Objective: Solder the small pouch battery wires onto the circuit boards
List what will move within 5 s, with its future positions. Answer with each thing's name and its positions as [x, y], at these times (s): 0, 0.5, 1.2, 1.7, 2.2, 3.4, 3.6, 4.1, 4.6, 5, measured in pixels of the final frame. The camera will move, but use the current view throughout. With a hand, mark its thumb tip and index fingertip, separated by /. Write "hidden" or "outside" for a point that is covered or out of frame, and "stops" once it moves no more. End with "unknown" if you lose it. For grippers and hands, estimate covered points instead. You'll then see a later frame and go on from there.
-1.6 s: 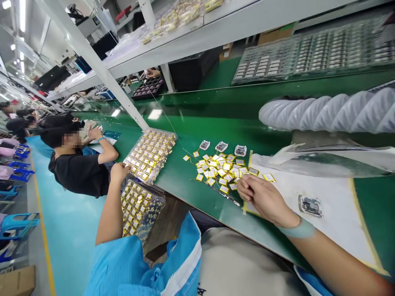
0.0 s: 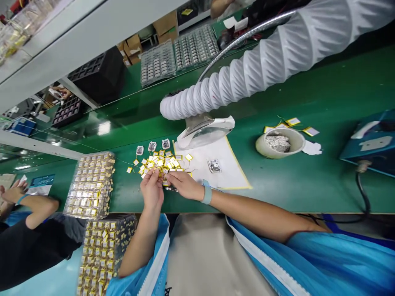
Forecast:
small yellow-edged pouch battery: hidden hidden hidden [85, 210] [119, 190] hidden hidden hidden hidden hidden
small yellow-edged pouch battery: hidden hidden hidden hidden hidden [93, 199] [91, 196] [144, 180] [130, 173] hidden
left hand: [158, 169]/[157, 169] [152, 170]/[152, 169] [120, 185]/[116, 184] [91, 206]/[88, 210] [119, 189]/[118, 185] [92, 193]/[88, 199] [89, 190]/[86, 194] [146, 181]/[142, 178] [138, 168]/[141, 169] [97, 193]/[96, 196]
right hand: [163, 174]/[170, 185] [161, 179]/[171, 188] [159, 190]/[164, 198] [160, 187]/[160, 189] [159, 184]/[165, 194] [161, 182]/[173, 190] [161, 178]/[173, 188] [160, 177]/[172, 188] [162, 180]/[170, 193] [161, 181]/[169, 192]

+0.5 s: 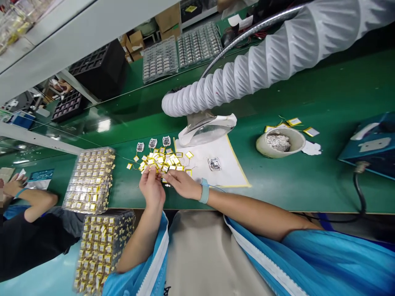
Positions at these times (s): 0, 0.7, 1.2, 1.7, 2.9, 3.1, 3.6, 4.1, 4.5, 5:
small yellow-edged pouch battery: hidden hidden [85, 203] [119, 184] hidden hidden hidden hidden hidden hidden
small yellow-edged pouch battery: hidden hidden hidden hidden [93, 193] [91, 191] [145, 176] [131, 168] hidden hidden
left hand: [153, 166]/[153, 165] [120, 180]/[116, 179] [91, 200]/[88, 204] [120, 184]/[118, 180] [92, 188]/[88, 193] [89, 184]/[86, 189] [147, 176]/[143, 173] [138, 164]/[142, 165] [98, 188]/[96, 190] [97, 185]/[97, 190]
right hand: [161, 175]/[171, 184] [160, 185]/[164, 194] [161, 182]/[161, 184] [159, 180]/[165, 189] [161, 177]/[173, 186] [162, 174]/[174, 184] [161, 172]/[172, 184] [162, 176]/[170, 189] stops

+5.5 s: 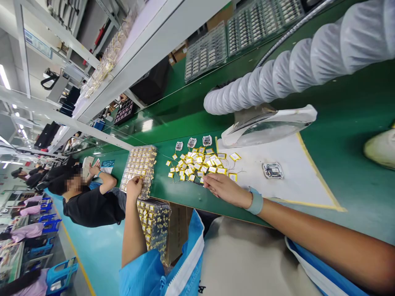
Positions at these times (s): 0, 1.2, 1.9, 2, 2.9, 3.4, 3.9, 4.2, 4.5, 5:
small yellow-edged pouch battery: [140, 178] [198, 164] [180, 159] [191, 161] [196, 173] [197, 174] [190, 162] hidden hidden hidden
left hand: [142, 177]/[142, 178] [189, 173]/[198, 167] [181, 158]/[181, 157] [193, 159]/[192, 159] [203, 174]/[202, 175] [203, 174]/[200, 180] [195, 163]/[190, 166] [223, 176]/[221, 169] [220, 173]/[221, 172] [200, 169]/[200, 170]
right hand: [199, 176]/[206, 187] [203, 164]/[208, 183] [205, 163]/[204, 175] [206, 162]/[211, 175] [209, 164]/[214, 178] [207, 167]/[219, 177] [235, 137]/[229, 149] [235, 140]/[239, 147] [236, 131]/[235, 148] [200, 169]/[216, 178]

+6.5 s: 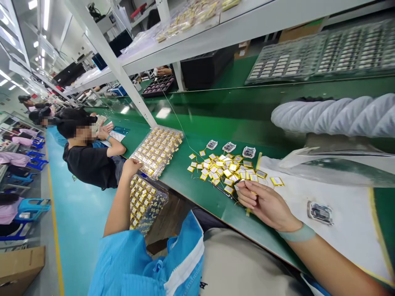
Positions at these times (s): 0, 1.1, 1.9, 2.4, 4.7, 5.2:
small yellow-edged pouch battery: [139, 164] [153, 159] [235, 158] [221, 154] hidden hidden
left hand: [143, 164]/[139, 165] [160, 158]/[154, 157] [241, 158]/[228, 152] [230, 154]/[221, 150] [143, 147]/[143, 145] unknown
right hand: [242, 180]/[237, 186] [241, 183]/[234, 187] [259, 171]/[247, 189] [248, 174]/[244, 190] [213, 222]/[210, 219] [146, 150]/[147, 151]

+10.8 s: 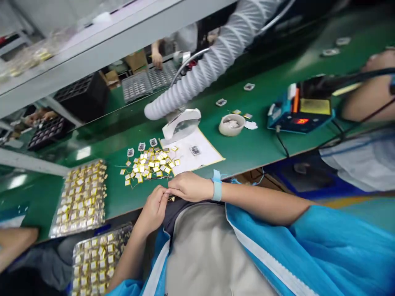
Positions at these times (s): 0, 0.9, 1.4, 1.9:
small yellow-edged pouch battery: [170, 197] [179, 154] hidden hidden
left hand: [167, 192]/[171, 199] [179, 152]/[180, 159] [186, 147]/[186, 148] [148, 172]/[149, 169]
right hand: [164, 192]/[177, 195] [179, 153]/[185, 164] [279, 148]/[265, 157] unknown

